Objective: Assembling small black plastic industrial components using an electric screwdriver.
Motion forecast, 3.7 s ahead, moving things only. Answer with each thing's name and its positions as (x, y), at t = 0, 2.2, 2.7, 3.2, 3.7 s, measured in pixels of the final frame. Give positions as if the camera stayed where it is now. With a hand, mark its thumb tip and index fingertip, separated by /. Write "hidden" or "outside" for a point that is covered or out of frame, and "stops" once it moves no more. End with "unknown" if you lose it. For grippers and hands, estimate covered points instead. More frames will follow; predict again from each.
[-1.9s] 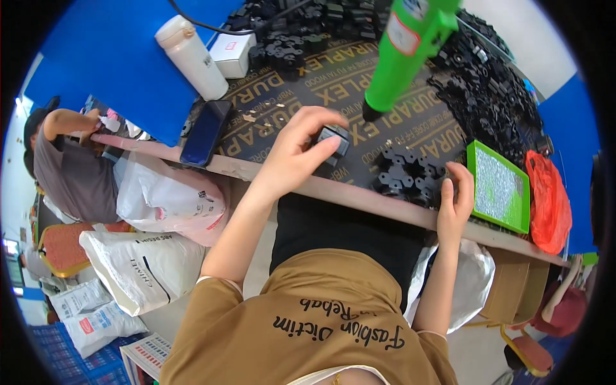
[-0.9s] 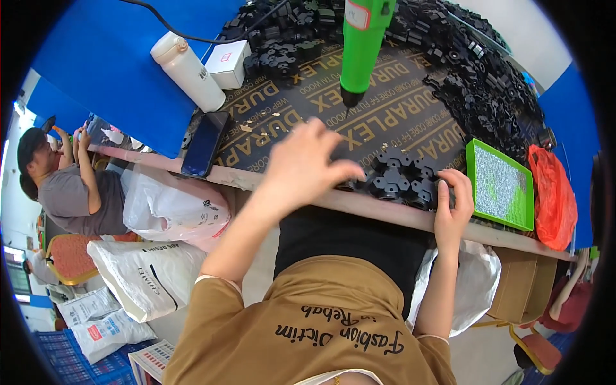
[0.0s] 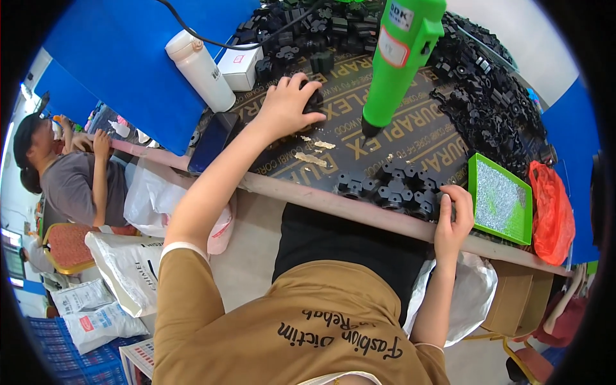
black plastic hexagonal component: (312, 99) (367, 164) stops
black plastic hexagonal component: hidden (316, 105) (323, 175) stops
black plastic hexagonal component: hidden hidden (280, 118) (281, 114) (331, 152)
left hand: (319, 117)/(318, 82) (309, 116)/(324, 89) (317, 188)/(330, 152) (288, 122)/(285, 102) (330, 146)/(337, 136)

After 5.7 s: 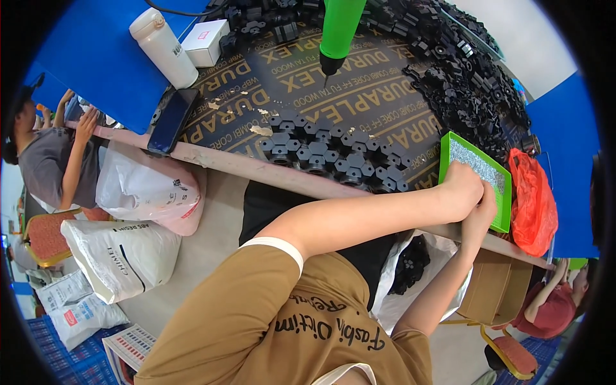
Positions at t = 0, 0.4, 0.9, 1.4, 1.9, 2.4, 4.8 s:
left hand: (464, 200)/(463, 195) (463, 195)/(463, 191) (373, 130)/(371, 125) (383, 138)/(378, 135) (384, 140)/(382, 139) (382, 143)/(380, 141) unknown
right hand: (472, 190)/(475, 184) (478, 188)/(479, 184) (448, 178)/(453, 175) (418, 161)/(421, 155) (415, 161)/(415, 152) (415, 161)/(412, 150) unknown

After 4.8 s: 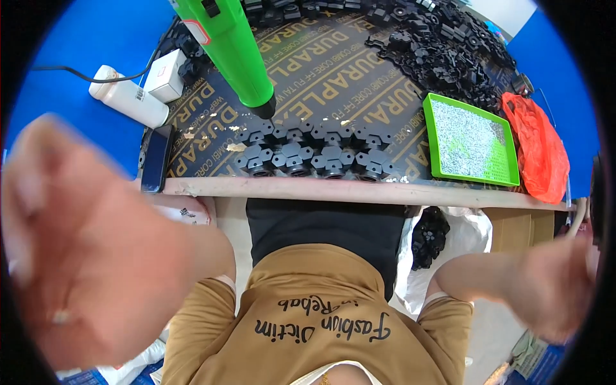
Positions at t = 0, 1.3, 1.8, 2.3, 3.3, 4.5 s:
left hand: (36, 310)/(67, 314) (449, 136)/(451, 132) (345, 153)/(358, 146) (350, 147)/(369, 139) (425, 164)/(434, 155) (315, 155)/(312, 152)

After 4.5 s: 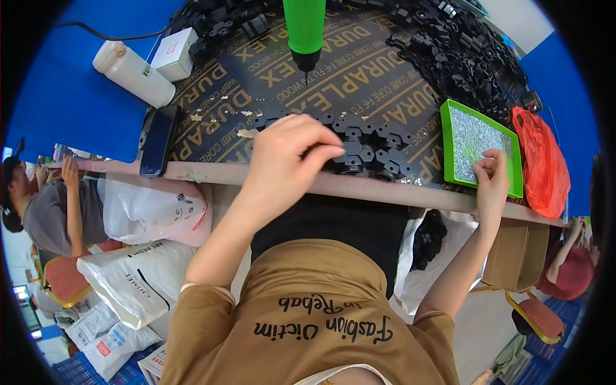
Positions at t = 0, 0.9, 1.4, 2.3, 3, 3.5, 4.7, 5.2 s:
left hand: (336, 150)/(333, 147) (333, 159)/(334, 153) (334, 168)/(333, 155) (463, 170)/(462, 165) (469, 167)/(467, 164) (323, 124)/(321, 120) (327, 131)/(334, 124) (465, 174)/(465, 168)
right hand: (478, 166)/(485, 155) (395, 158)/(396, 154) (382, 158)/(376, 153) (475, 165)/(473, 157) (479, 162)/(479, 156) (416, 139)/(420, 132) (428, 124)/(426, 100) (474, 162)/(473, 158)

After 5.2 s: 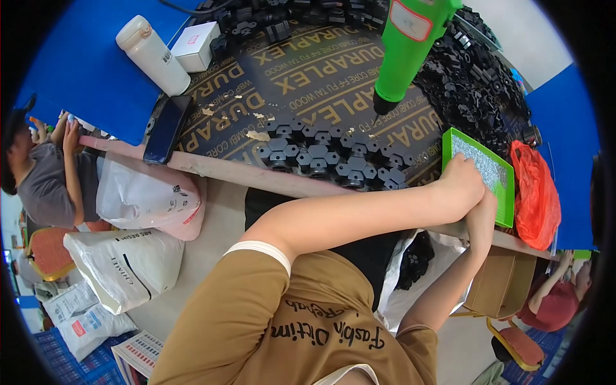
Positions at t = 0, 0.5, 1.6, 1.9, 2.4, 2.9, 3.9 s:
left hand: (460, 199)/(460, 194) (460, 195)/(460, 191) (309, 129)/(309, 126) (307, 130)/(308, 125) (307, 134)/(308, 128) (437, 205)/(437, 201) (474, 197)/(473, 193)
right hand: (470, 189)/(469, 185) (474, 185)/(474, 180) (367, 130)/(368, 128) (348, 128)/(350, 128) (351, 146)/(348, 130) (466, 194)/(467, 184) (474, 191)/(477, 183)

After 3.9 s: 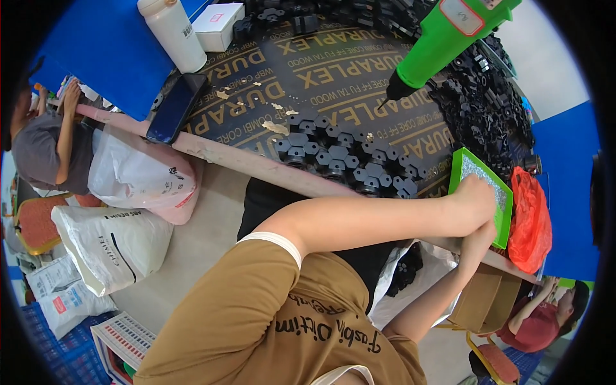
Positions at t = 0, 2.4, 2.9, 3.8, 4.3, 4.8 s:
left hand: (474, 216)/(474, 213) (269, 127)/(265, 127) (286, 172)/(290, 170) (246, 110)/(251, 109) (459, 213)/(460, 210) (464, 217)/(464, 215)
right hand: (474, 211)/(478, 204) (334, 131)/(333, 125) (303, 175)/(302, 166) (452, 166)/(450, 156) (469, 209)/(469, 201) (477, 207)/(478, 202)

